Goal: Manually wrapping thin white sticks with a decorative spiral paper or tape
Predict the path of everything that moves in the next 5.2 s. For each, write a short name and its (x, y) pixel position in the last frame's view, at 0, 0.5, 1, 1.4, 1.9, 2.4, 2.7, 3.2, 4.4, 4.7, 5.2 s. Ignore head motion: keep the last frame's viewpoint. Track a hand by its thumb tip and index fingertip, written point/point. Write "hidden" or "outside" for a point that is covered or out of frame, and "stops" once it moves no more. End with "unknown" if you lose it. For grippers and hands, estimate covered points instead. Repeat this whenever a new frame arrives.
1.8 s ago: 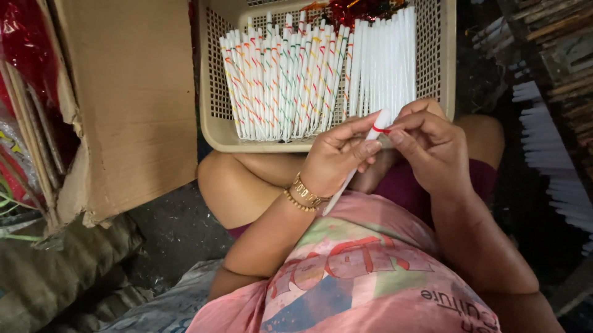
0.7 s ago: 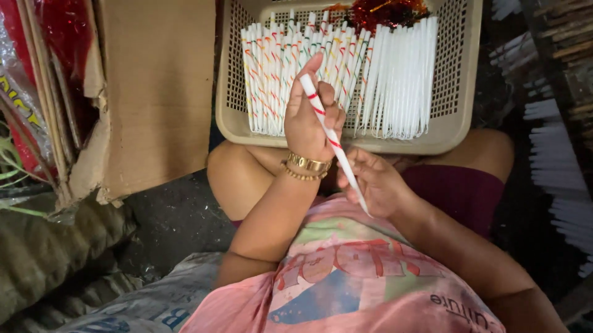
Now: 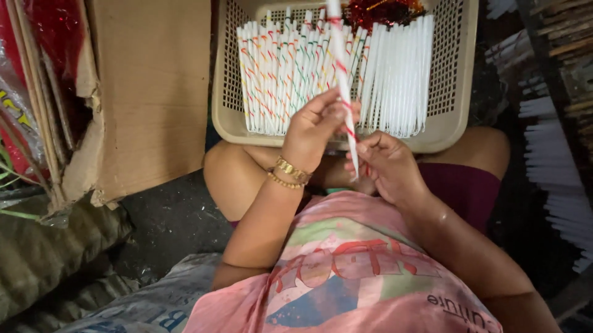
thin white candle stick: (344, 85) (350, 75) (308, 86) (299, 95) (287, 108) (287, 106) (293, 103) (295, 104) (246, 78) stops
thin white candle stick: hidden hidden hidden hidden hidden hidden hidden hidden hidden (368, 77) (357, 135)
red foil strip: (345, 88) (350, 75) (306, 83) (300, 94) (288, 108) (289, 106) (295, 102) (296, 101) hidden hidden hidden
red foil strip: hidden hidden hidden hidden hidden hidden hidden hidden (525, 140) (458, 120) (424, 133)
left hand: (343, 115)/(341, 89) (362, 132)/(358, 102) (368, 139)/(363, 107) (371, 141)/(363, 107) (367, 145)/(350, 113) (365, 146)/(349, 111) (365, 148)/(348, 112) (366, 142)/(368, 127) (366, 103)/(360, 82) (365, 101)/(366, 98) (359, 105)/(382, 96)
right hand: (360, 146)/(361, 148) (367, 141)/(369, 139) (377, 135)/(377, 138) (383, 137)/(389, 141) (377, 143)/(386, 150) (380, 143)/(386, 149) (375, 149)/(384, 156) (384, 141)/(392, 146) (543, 136)/(529, 143) (469, 132)/(461, 124) (428, 137)/(425, 130)

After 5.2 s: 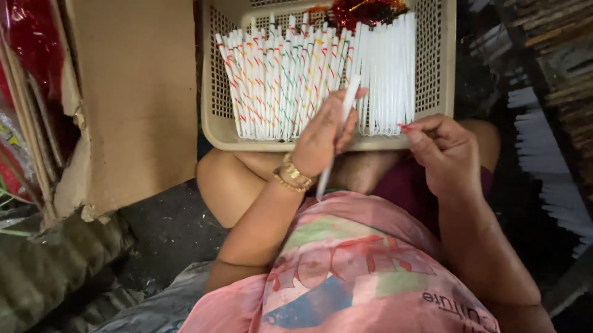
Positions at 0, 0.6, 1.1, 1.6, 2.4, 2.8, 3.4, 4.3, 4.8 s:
thin white candle stick: (339, 134) (371, 154) (373, 157) (372, 149) (374, 157) (372, 163) (362, 159) (340, 143) (313, 149)
red foil strip: (406, 128) (387, 135) (387, 139) (385, 135) (407, 138) (404, 143) (389, 130) (340, 131) (322, 158)
left hand: (338, 104)/(362, 94) (376, 142)/(377, 117) (377, 141)/(381, 124) (386, 149)/(389, 118) (382, 147)/(383, 122) (372, 140)/(386, 130) (381, 146)/(385, 113) (327, 104)/(349, 88) (289, 85)/(305, 65)
right hand: (410, 132)/(407, 125) (388, 130)/(391, 126) (389, 135)/(392, 130) (392, 132)/(396, 133) (388, 131)/(395, 128) (385, 141)/(391, 138) (399, 128)/(397, 128) (363, 147)/(360, 146) (339, 164)/(340, 168)

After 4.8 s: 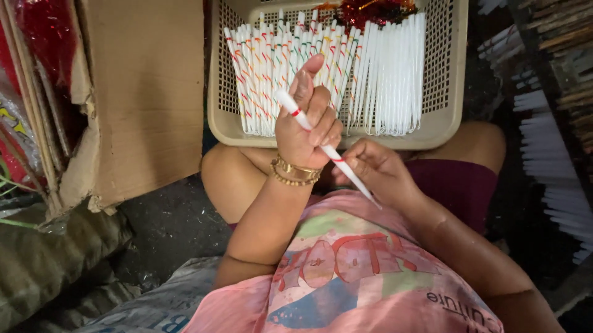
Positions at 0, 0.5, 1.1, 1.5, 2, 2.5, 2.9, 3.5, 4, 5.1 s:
thin white candle stick: (324, 146) (349, 90) (345, 83) (324, 76) (293, 93) (283, 105) (287, 102) (288, 117) (289, 76) hidden
red foil strip: (334, 155) (351, 99) (344, 79) (324, 76) (290, 91) (283, 105) (285, 101) (291, 118) (287, 74) hidden
left hand: (304, 81)/(321, 61) (350, 115)/(352, 94) (358, 125)/(355, 95) (368, 138)/(359, 94) (364, 140)/(351, 99) (362, 143)/(336, 94) (367, 148)/(331, 90) (368, 148)/(369, 115) (336, 120)/(335, 92) (352, 101)/(344, 81)
right hand: (350, 162)/(349, 166) (370, 139)/(371, 139) (364, 142)/(367, 141) (376, 135)/(376, 140) (383, 139)/(391, 142) (378, 144)/(389, 146) (373, 152)/(384, 158) (383, 143)/(394, 148) (430, 127)/(442, 130) (500, 119)/(482, 120)

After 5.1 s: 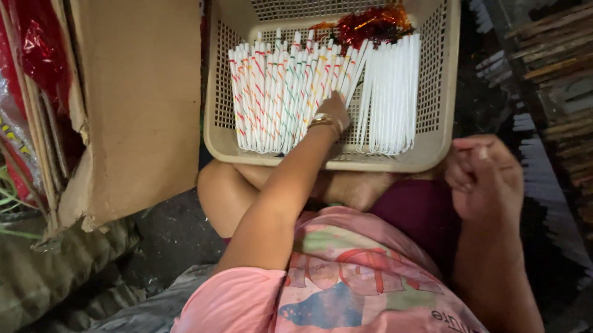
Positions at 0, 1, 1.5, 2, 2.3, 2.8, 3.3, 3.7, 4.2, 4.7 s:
thin white candle stick: hidden (354, 85) (332, 78) (338, 114) (347, 116) (315, 138) (336, 173) (339, 184) (349, 183) (335, 189)
red foil strip: hidden hidden (437, 164) (387, 179) (373, 179) (365, 162) (377, 162) (377, 163) (375, 165) (360, 158)
left hand: (344, 118)/(337, 99) (356, 117)/(352, 102) (329, 127)/(332, 120) (368, 164)/(370, 148) (359, 162)/(364, 152) (318, 153)/(321, 126) (344, 167)/(347, 144) (347, 171)/(347, 153) (357, 186)/(358, 157) (351, 168)/(356, 141)
right hand: (478, 147)/(461, 147) (446, 161)/(435, 142) (474, 140)/(425, 119) (414, 163)/(378, 129) (383, 164)/(361, 134) (369, 164)/(366, 159) (358, 156)/(358, 157) (362, 158)/(361, 154) (364, 165)/(370, 161) (371, 157)/(369, 159)

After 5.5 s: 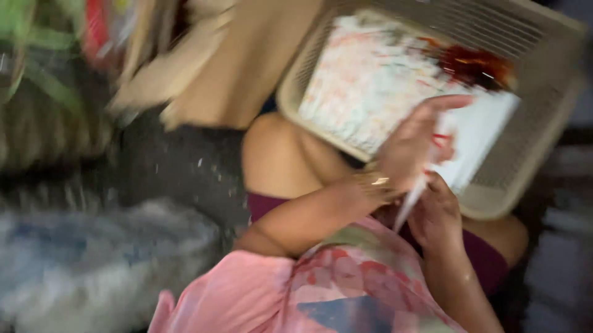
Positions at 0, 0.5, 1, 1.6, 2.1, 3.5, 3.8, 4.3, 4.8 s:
thin white candle stick: (424, 171) (454, 183) (456, 160) (460, 126) (442, 122) (385, 125) (383, 132) (387, 127) (385, 148)
red foil strip: (435, 153) hidden hidden (460, 126) (442, 129) (383, 123) (381, 130) (385, 124) (385, 148)
left hand: (442, 119)/(466, 101) (458, 152)/(460, 148) (472, 142)/(474, 150) (448, 158)/(453, 133) (449, 185)/(457, 155) (442, 188)/(442, 143) (443, 191)/(442, 145) (442, 186)/(456, 169) (453, 194)/(475, 186)
right hand: (421, 184)/(418, 174) (470, 129)/(469, 134) unknown

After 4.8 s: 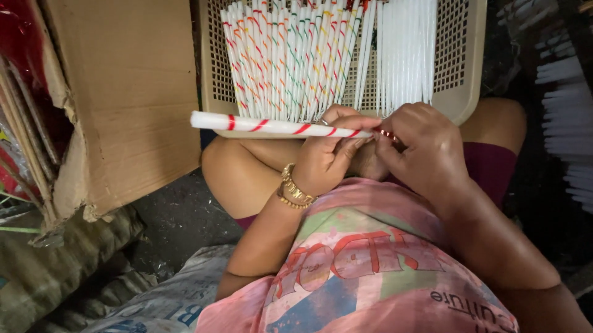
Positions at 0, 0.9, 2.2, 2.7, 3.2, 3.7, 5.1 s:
orange foil strip: hidden hidden outside (408, 136) (416, 146) (420, 130) (385, 89)
left hand: (362, 136)/(376, 116) (303, 62)/(288, 43) (368, 2)/(370, 10) (403, 136)/(405, 131) (385, 122)/(388, 105) (399, 131)/(401, 114) (279, 94)/(287, 89)
right hand: (376, 129)/(385, 135) (482, 103)/(493, 92) (498, 79)/(495, 75) (404, 141)/(410, 113) (422, 133)/(422, 121) (423, 122)/(427, 106) (475, 98)/(479, 98)

